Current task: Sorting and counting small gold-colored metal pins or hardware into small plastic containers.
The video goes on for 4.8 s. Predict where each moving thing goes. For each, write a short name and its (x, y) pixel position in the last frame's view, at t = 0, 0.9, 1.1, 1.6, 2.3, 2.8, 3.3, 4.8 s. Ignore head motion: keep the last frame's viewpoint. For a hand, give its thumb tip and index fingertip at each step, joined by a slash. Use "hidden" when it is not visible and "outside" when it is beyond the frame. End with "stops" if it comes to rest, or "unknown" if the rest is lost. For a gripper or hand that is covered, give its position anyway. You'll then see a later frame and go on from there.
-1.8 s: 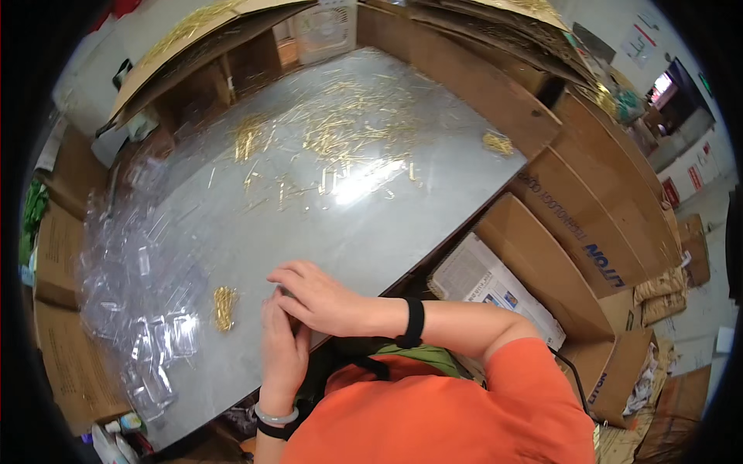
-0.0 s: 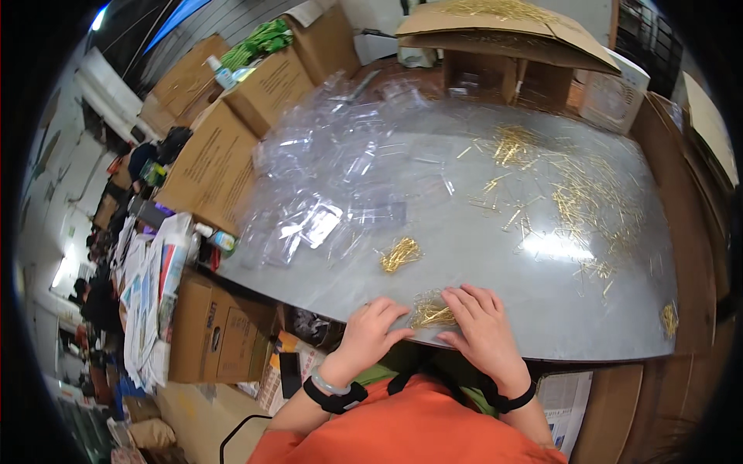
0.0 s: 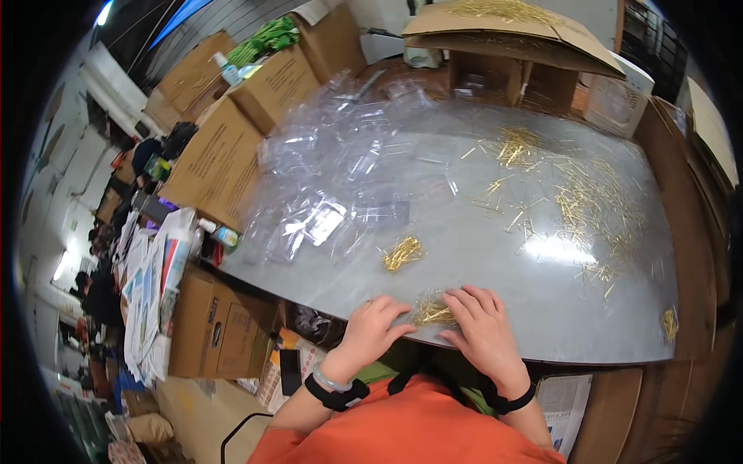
bunch of gold pins: (434, 311) (444, 307) (443, 311) (441, 310) (427, 308) (456, 317) (449, 317) (421, 307)
left hand: (411, 329)/(407, 310) (444, 327)/(446, 290) (440, 326)/(445, 293) (433, 321)/(433, 292) (419, 303)/(430, 290) (445, 329)/(455, 298) (437, 327)/(453, 303) (412, 329)/(416, 284)
right hand: (445, 333)/(449, 296) (459, 321)/(454, 309) (449, 323)/(447, 309) (441, 325)/(448, 291) (427, 325)/(434, 289) (472, 337)/(484, 318) (465, 323)/(466, 314) (426, 330)/(430, 287)

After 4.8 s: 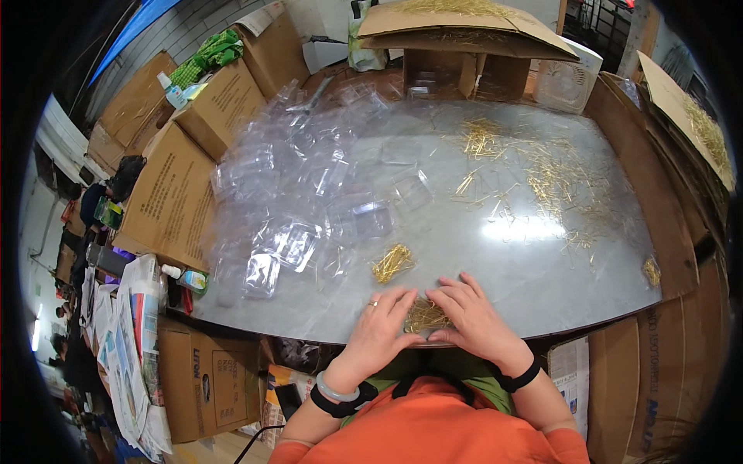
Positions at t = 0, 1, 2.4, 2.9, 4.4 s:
bunch of gold pins: (425, 314) (442, 312) (432, 316) (427, 319) (456, 303)
clear plastic tray with gold pins: (392, 263) (392, 263) (404, 270) (407, 265) (389, 279)
left hand: (419, 339)/(415, 292) (437, 320)/(436, 290) (408, 310)/(412, 306) (415, 302)/(421, 297) (380, 334)/(369, 322)
right hand: (434, 336)/(431, 293) (455, 319)/(446, 302) (460, 321)/(446, 307) (450, 326)/(440, 315) (463, 321)/(466, 299)

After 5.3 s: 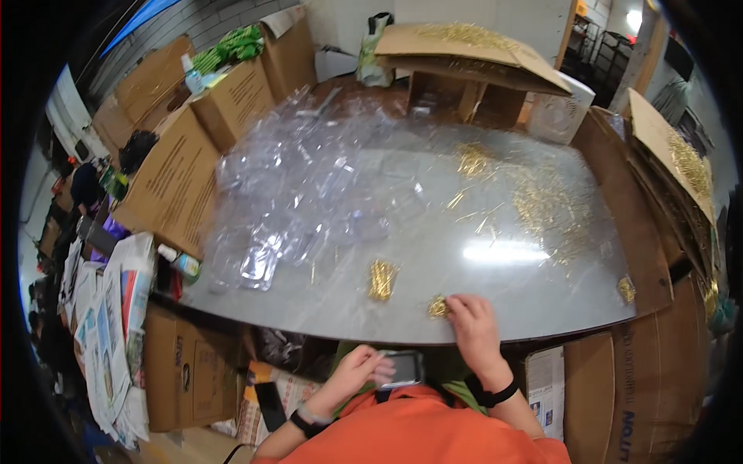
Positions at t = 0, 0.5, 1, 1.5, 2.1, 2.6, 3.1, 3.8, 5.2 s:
bunch of gold pins: (439, 307) (397, 385) (429, 321) (444, 309) (442, 311) (437, 313) (442, 320) (447, 315) (453, 307)
clear plastic tray: (401, 368) (405, 381) (429, 319) (443, 309) (442, 310) (440, 310) (441, 316) (448, 315) (453, 307)
left hand: (378, 355)/(379, 358) (389, 362)/(390, 367) (420, 323)/(406, 301) (431, 337)/(425, 305) (430, 336)/(426, 306) (430, 335)/(426, 306) (431, 338)/(429, 310) (441, 343)/(429, 305) (424, 334)/(420, 288)
right hand: (452, 317)/(450, 300) (423, 382)/(410, 369) (442, 324)/(436, 312) (435, 352)/(460, 313) (465, 309)/(466, 297) (424, 352)/(437, 313) (455, 323)/(450, 305) (467, 317)/(473, 303) (451, 297)/(469, 262)

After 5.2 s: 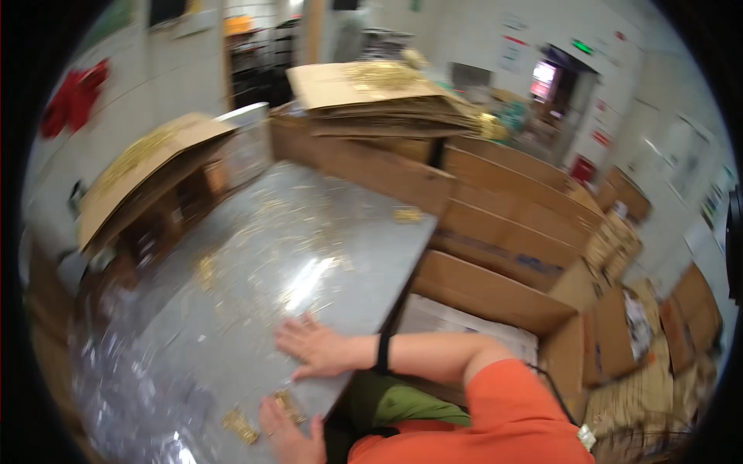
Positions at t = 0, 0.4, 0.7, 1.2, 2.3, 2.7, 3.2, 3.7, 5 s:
bunch of gold pins: (288, 406) (278, 404) (271, 402) (259, 399) (234, 391) stops
clear plastic tray: (288, 406) (277, 404) (271, 402) (259, 399) (235, 390) stops
bunch of gold pins: (300, 316) (265, 321) (265, 323) (282, 325) (290, 334) (292, 324) (292, 368) (290, 359) (284, 404)
left hand: (314, 419)/(271, 399) (290, 417)/(248, 400) (288, 415)/(244, 395) (288, 416)/(250, 398) (330, 424)/(315, 411) (321, 407)/(281, 390) (322, 409)/(280, 392) (319, 409)/(280, 395) (302, 420)/(259, 405)
right hand: (296, 377)/(279, 341) (271, 381)/(255, 352) (270, 388)/(251, 362) (283, 389)/(266, 368) (316, 375)/(297, 370) (313, 372)/(295, 358) (329, 396)/(305, 373) (313, 398)/(290, 378) (303, 406)/(282, 377)

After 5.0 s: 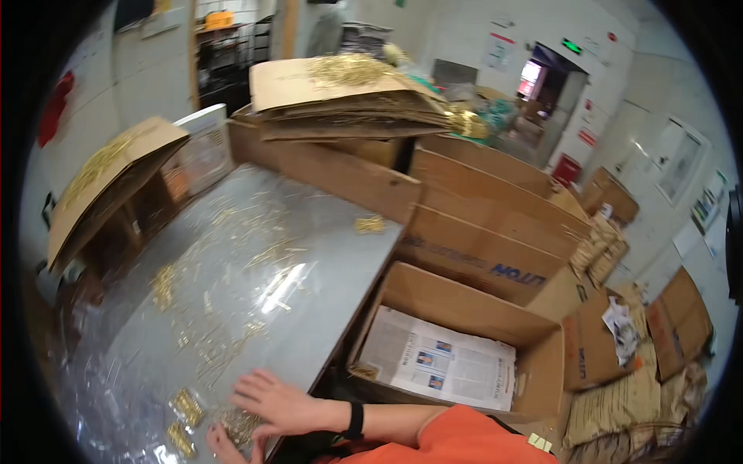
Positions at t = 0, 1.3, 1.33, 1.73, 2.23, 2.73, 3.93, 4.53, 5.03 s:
bunch of gold pins: (240, 425) (256, 418) (256, 418) (260, 421) (259, 423) (255, 419) (253, 429) stops
left hand: (260, 441)/(218, 423) (277, 434)/(239, 412) (276, 433)/(240, 413) (271, 434)/(238, 411) (267, 433)/(241, 413) (270, 435)/(237, 415) (269, 437)/(242, 424) (269, 436)/(239, 418) (268, 435)/(233, 418)
right hand: (259, 427)/(236, 398) (268, 413)/(254, 403) (267, 413)/(254, 402) (260, 410)/(246, 399) (266, 421)/(251, 415) (280, 423)/(255, 399) (250, 416)/(218, 413) (261, 409)/(251, 405) (255, 418)/(236, 403)

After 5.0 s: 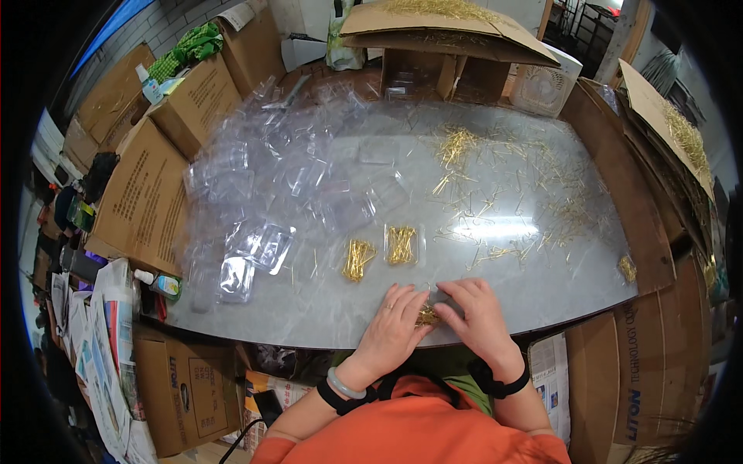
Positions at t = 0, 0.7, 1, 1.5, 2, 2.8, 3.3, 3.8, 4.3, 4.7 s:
bunch of gold pins: (428, 316) (430, 314) (427, 314) (429, 314) (423, 312) (404, 324) (411, 324) (406, 308) (423, 306) (423, 310)
left hand: (426, 327)/(424, 290) (424, 329)/(423, 294) (427, 326)/(423, 293) (428, 328)/(425, 297) (422, 328)/(415, 279) (395, 344)/(386, 300) (401, 337)/(386, 306) (402, 321)/(395, 305) (415, 327)/(410, 301) (420, 327)/(424, 285)
right hand: (442, 308)/(442, 284) (442, 322)/(437, 290) (431, 337)/(430, 291) (451, 315)/(440, 300) (425, 319)/(432, 288) (418, 336)/(412, 315) (427, 331)/(422, 318) (426, 322)/(419, 303) (442, 316)/(434, 289) (434, 319)/(427, 308)

